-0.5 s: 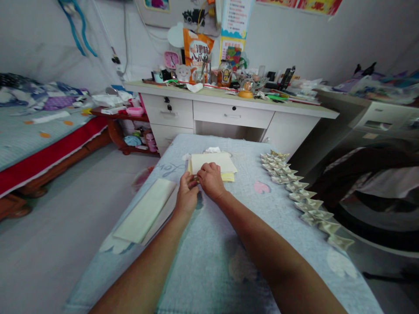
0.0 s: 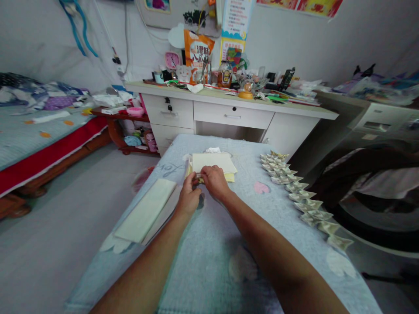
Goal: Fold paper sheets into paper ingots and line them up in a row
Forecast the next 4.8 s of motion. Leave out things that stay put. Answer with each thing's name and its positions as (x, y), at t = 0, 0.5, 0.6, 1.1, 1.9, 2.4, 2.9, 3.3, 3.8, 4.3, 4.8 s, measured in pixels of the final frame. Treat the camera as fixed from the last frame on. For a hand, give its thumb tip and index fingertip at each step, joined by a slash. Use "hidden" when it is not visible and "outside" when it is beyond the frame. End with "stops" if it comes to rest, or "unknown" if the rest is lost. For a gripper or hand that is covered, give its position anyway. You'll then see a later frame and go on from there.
cream paper sheet with handwriting: hidden (209, 179) (211, 181) (215, 184) (220, 181) (233, 194) (234, 203) (234, 217) (232, 219) (230, 214) (231, 203)
left hand: (199, 191)/(196, 174) (201, 190)/(196, 173) (203, 189)/(201, 177) (203, 187)/(207, 186) (207, 193)/(206, 194) (214, 193)/(211, 188) (214, 194)/(209, 193) (218, 202)/(216, 199) (212, 200)/(216, 198) (207, 205)/(219, 202) (229, 220)/(229, 214)
right hand: (203, 175)/(202, 175) (213, 183)/(210, 185) (212, 185)/(211, 187) (228, 180)/(228, 170) (247, 170)/(240, 172) (253, 191)/(257, 191) (260, 192)/(255, 188) (257, 207)/(249, 205) (250, 211)/(244, 212) (249, 212)/(245, 210) (248, 205)/(246, 204)

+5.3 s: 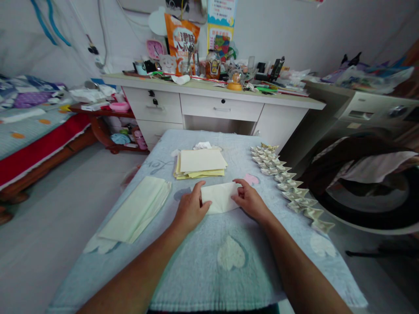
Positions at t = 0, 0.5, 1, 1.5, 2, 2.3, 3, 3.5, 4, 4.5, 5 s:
left hand: (209, 202)/(206, 184) (211, 199)/(206, 190) (212, 198)/(206, 187) (212, 197)/(212, 186) (212, 192)/(213, 193) (212, 192)/(212, 194) (209, 189)/(207, 195) (208, 189)/(206, 195) (208, 189)/(206, 195) (206, 192)/(204, 199) (205, 195)/(204, 198)
right hand: (232, 197)/(231, 184) (231, 200)/(232, 179) (231, 202)/(230, 180) (226, 196)/(228, 175) (232, 193)/(235, 195) (232, 192)/(236, 198) (231, 193)/(235, 198) stops

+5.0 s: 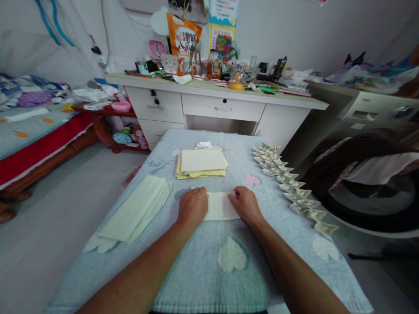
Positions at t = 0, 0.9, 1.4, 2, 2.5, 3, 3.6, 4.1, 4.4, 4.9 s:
cream paper sheet with handwriting: (219, 206) (214, 209) (210, 207) (217, 206) (220, 206) (213, 207) (211, 204) (221, 205) (222, 200) (223, 207)
left hand: (206, 195)/(205, 199) (210, 203)/(209, 196) (207, 219)/(209, 197) (204, 219)/(209, 197) (203, 219)/(210, 197) (203, 204)/(207, 190) (207, 201)/(201, 187) (209, 201)/(210, 185) (215, 199)/(213, 194) (217, 203)/(219, 199)
right hand: (232, 195)/(234, 199) (218, 208)/(216, 202) (210, 215)/(217, 202) (224, 216)/(231, 191) (242, 218)/(246, 190) (221, 224)/(214, 204) (218, 222)/(215, 215) (228, 196)/(227, 197) (231, 193)/(230, 195) (232, 193)/(233, 198)

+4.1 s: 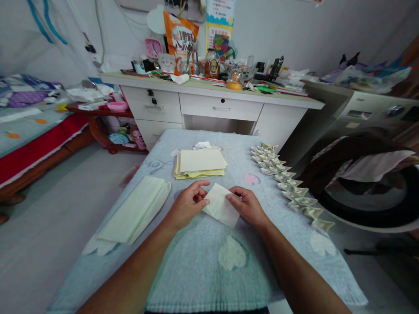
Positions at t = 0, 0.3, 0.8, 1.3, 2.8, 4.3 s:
cream paper sheet with handwriting: (221, 205) (221, 199) (222, 206) (222, 207) (222, 210) (218, 196)
left hand: (209, 201)/(209, 185) (214, 199)/(212, 194) (216, 203)/(218, 198) (218, 204)/(219, 196) (216, 201)/(218, 195) (210, 198)/(204, 182)
right hand: (227, 195)/(226, 197) (230, 192)/(229, 195) (231, 192)/(232, 197) (232, 193)/(234, 200) (227, 198)/(225, 196) (225, 206)/(228, 189)

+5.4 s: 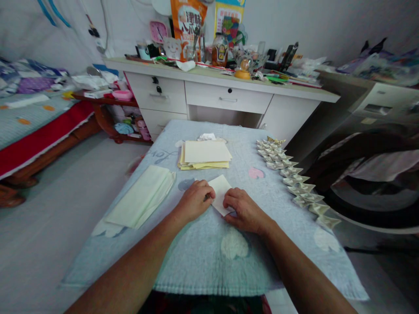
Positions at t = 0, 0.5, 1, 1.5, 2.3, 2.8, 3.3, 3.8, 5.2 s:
cream paper sheet with handwriting: (219, 194) (220, 192) (220, 191) (220, 191) (218, 192) (220, 185) (224, 180) (224, 179) (226, 185)
left hand: (211, 198)/(214, 200) (208, 202)/(215, 203) (214, 201)/(214, 203) (214, 201)/(213, 202) (208, 193)/(209, 176) (213, 185)/(210, 172) (220, 192)/(220, 187) (220, 192)/(218, 194) (217, 191)/(214, 189)
right hand: (228, 217)/(225, 211) (226, 208)/(227, 210) (226, 201)/(231, 204) (228, 201)/(232, 204) (230, 210)/(229, 207) (232, 204)/(232, 200) (233, 194)/(235, 197) (233, 192)/(235, 196) (229, 193)/(236, 177)

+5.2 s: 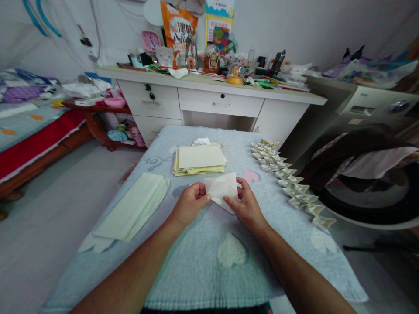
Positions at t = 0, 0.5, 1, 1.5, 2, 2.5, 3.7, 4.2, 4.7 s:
cream paper sheet with handwriting: (221, 190) (218, 196) (214, 191) (214, 191) (213, 192) (215, 196) (215, 198) (217, 201) (213, 206)
left hand: (212, 197)/(209, 195) (207, 198)/(204, 185) (201, 200)/(202, 183) (199, 196)/(196, 184) (200, 197)/(198, 187) (200, 197)/(198, 188) (201, 198)/(200, 193) (204, 197)/(207, 190) (207, 194)/(207, 185)
right hand: (224, 198)/(231, 181) (230, 196)/(236, 178) (211, 219)/(207, 208) (206, 223)/(205, 205) (203, 227)/(204, 204) (224, 238)/(215, 219) (222, 239)/(221, 231) (219, 188)/(215, 189) (224, 194)/(224, 191)

